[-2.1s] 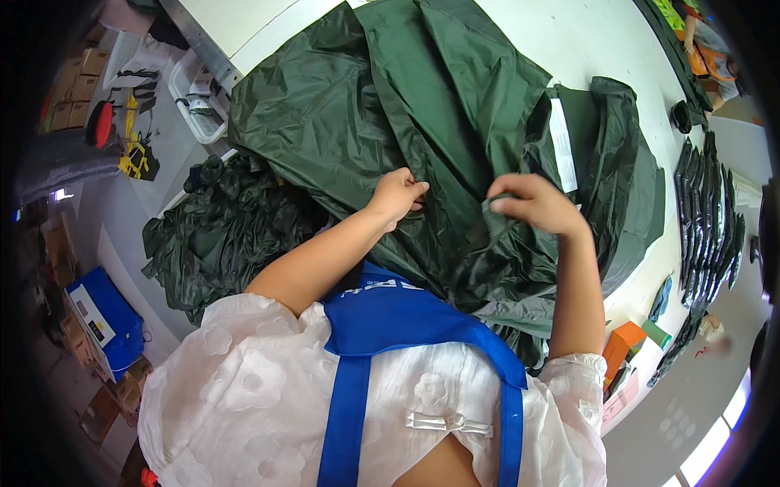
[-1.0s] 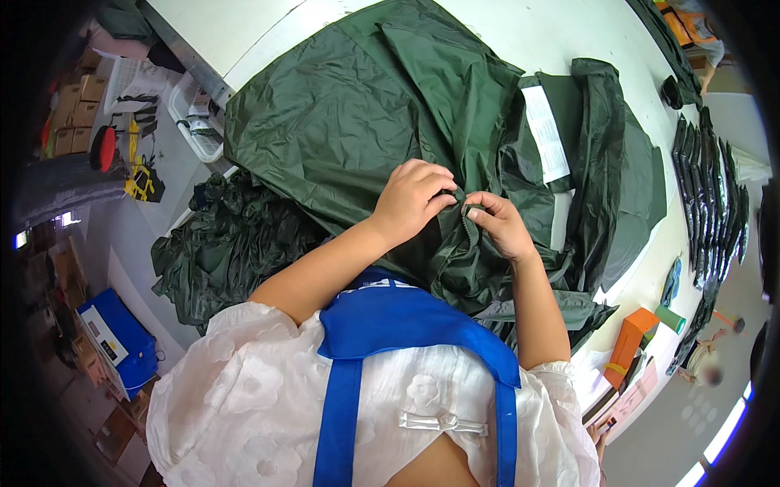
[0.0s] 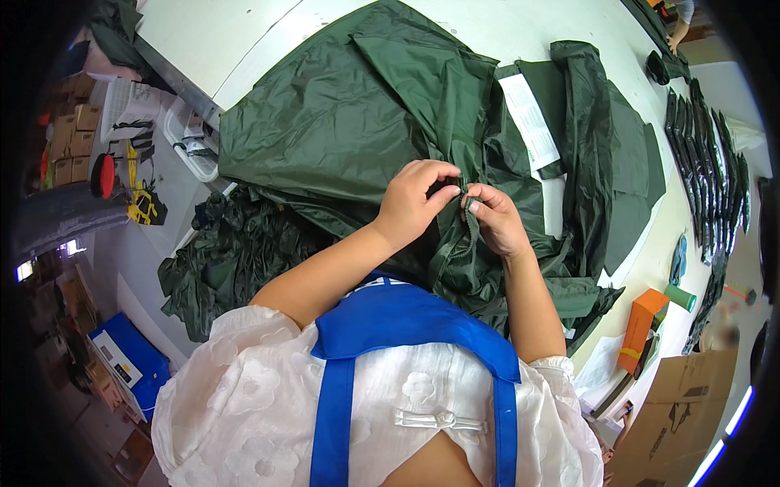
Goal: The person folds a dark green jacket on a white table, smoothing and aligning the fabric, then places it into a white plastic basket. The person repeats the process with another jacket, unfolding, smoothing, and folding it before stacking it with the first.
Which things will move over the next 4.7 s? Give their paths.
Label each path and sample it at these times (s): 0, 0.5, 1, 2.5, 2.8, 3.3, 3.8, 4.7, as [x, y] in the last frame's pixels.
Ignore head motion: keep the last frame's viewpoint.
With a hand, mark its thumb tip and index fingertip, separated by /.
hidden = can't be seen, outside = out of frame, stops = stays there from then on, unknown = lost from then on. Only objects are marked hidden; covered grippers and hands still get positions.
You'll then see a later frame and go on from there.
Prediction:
dark green jacket: [420, 146] [422, 146] [426, 148] [497, 226] [492, 238] [471, 211] [459, 200] [476, 216]
left hand: [453, 189]/[455, 175] [450, 187]/[445, 183] [459, 206]/[463, 199] [410, 95]/[425, 85] [381, 76]/[396, 66] [380, 75]/[393, 67] [384, 111]/[390, 57] [389, 58]/[409, 40]
right hand: [468, 206]/[464, 198] [500, 192]/[497, 189] [482, 202]/[489, 195] [596, 318]/[609, 308] [558, 347]/[563, 351] [507, 285]/[532, 267] [483, 310]/[481, 299] [533, 302]/[533, 306]

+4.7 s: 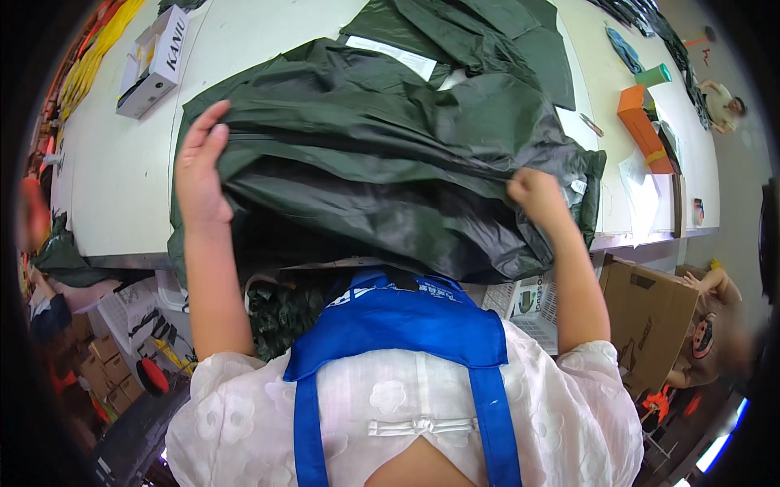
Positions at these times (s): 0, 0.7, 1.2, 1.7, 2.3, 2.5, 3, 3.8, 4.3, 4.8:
dark green jacket: [378, 164] [391, 180] [401, 167] [384, 173] [373, 175] [372, 172] [372, 171] [323, 175] [294, 174] [319, 168]
left hand: [218, 130]/[220, 107] [329, 148]/[333, 122] [439, 184]/[439, 176] [437, 185]/[430, 177] [331, 167]/[328, 159] [336, 168]/[333, 164] [337, 172]/[327, 167] [286, 227]/[273, 211] [252, 218]/[243, 205] [271, 157]/[283, 157]
right hand: [513, 187]/[519, 190] [534, 201]/[539, 192] [521, 192]/[525, 188] [528, 190]/[534, 187] [427, 170]/[426, 161] [432, 173]/[430, 167] [434, 174]/[438, 164] [277, 199]/[271, 188] [277, 211]/[271, 204] [291, 244]/[283, 243]

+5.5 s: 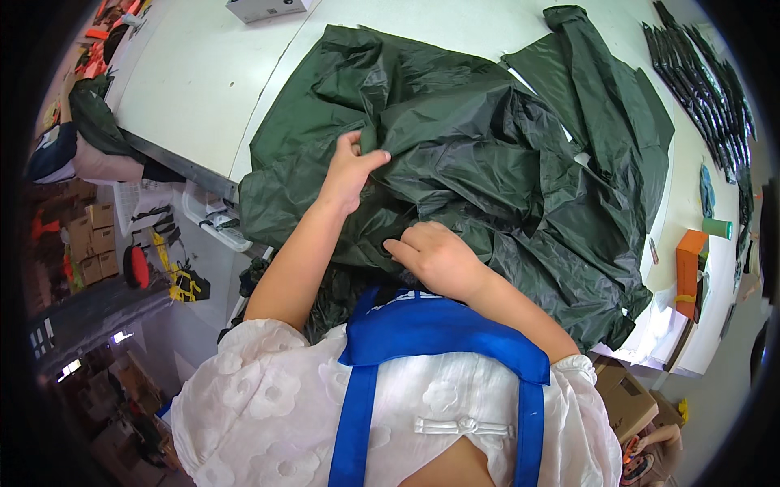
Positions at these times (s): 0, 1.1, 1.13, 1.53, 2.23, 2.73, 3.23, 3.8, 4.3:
dark green jacket: [451, 189] [445, 187] [447, 188] [455, 194] [443, 188] [475, 183] [511, 227] [580, 215] hidden
left hand: [386, 152]/[368, 134] [397, 208]/[385, 207] [395, 214]/[385, 203] [263, 154]/[247, 138] [285, 94]/[288, 90] [191, 41]/[202, 27] [137, 36]/[149, 16] outside unknown
right hand: [407, 260]/[398, 250] [415, 228]/[426, 219] [419, 232]/[428, 219] [635, 190]/[646, 191] [660, 216]/[653, 215] [709, 277]/[704, 266] [711, 420]/[709, 411] unknown

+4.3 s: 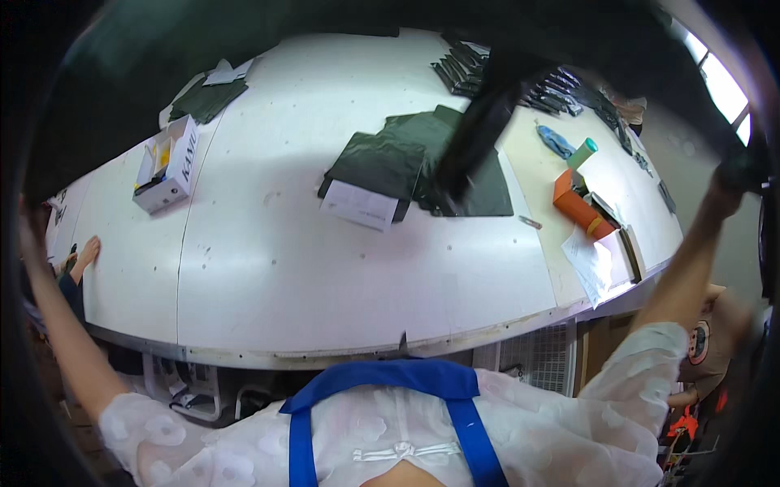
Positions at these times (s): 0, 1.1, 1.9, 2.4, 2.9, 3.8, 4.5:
dark green jacket: [366, 18] [370, 250] [387, 245] [364, 244] [363, 238] [344, 229] [352, 242]
left hand: [37, 203]/[40, 190] [331, 337]/[332, 305] [325, 346]/[324, 315] [293, 251]/[291, 230] [222, 148]/[201, 149] [183, 221]/[183, 217] [206, 267]/[208, 264]

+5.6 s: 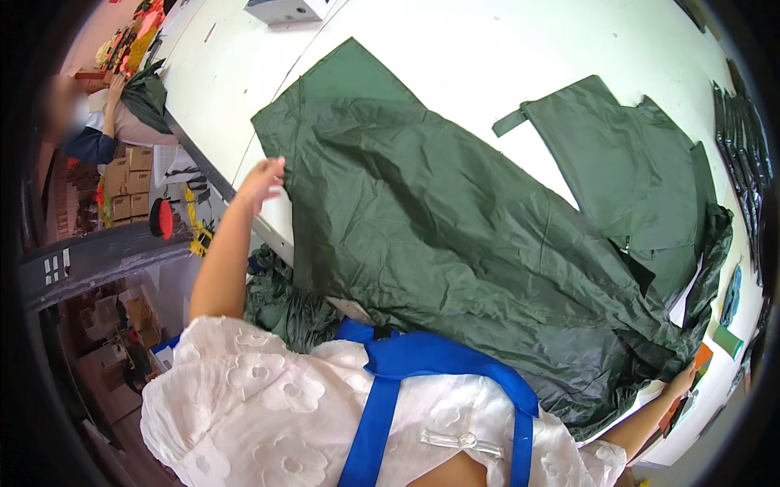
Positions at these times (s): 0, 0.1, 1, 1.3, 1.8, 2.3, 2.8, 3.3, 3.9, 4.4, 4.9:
dark green jacket: [457, 243] [458, 246] [518, 189] [501, 200] [510, 236] [521, 252] [525, 243] [496, 246] [500, 240] [508, 230] [515, 255]
left hand: [285, 163]/[282, 167] [293, 213]/[290, 216] outside [412, 133]/[415, 95] [303, 154]/[288, 135] [338, 187]/[333, 160] [336, 192]/[331, 163] [352, 190]/[344, 160] [384, 278]/[405, 258] [482, 387]/[512, 390] [471, 392]/[499, 386]
right hand: [694, 361]/[693, 363] [694, 366]/[691, 365] [731, 277]/[735, 281] [633, 299]/[662, 294] [605, 339]/[629, 339] [654, 344]/[666, 341] [683, 322]/[685, 325] [611, 341]/[632, 339] [584, 372]/[604, 375] [494, 407]/[503, 388] [510, 393]/[524, 380]

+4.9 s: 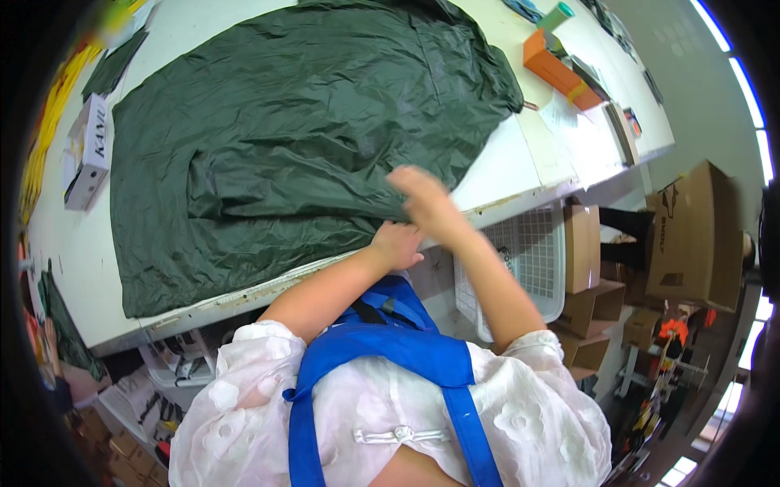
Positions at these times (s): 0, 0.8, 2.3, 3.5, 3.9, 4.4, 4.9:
dark green jacket: [311, 146] [303, 146] [277, 170] [273, 167] [287, 148] [322, 138] [345, 147]
left hand: [423, 256]/[432, 225] [297, 245]/[288, 239] [198, 232]/[186, 222] [127, 270]/[127, 269] [248, 189]/[240, 162] [268, 203]/[263, 177] [266, 209]/[262, 181]
right hand: [421, 201]/[402, 174] [469, 103]/[469, 85] [373, 221]/[363, 193] [456, 97]/[456, 95] [402, 84]/[410, 80] [516, 138]/[511, 124] [526, 139]/[523, 139]

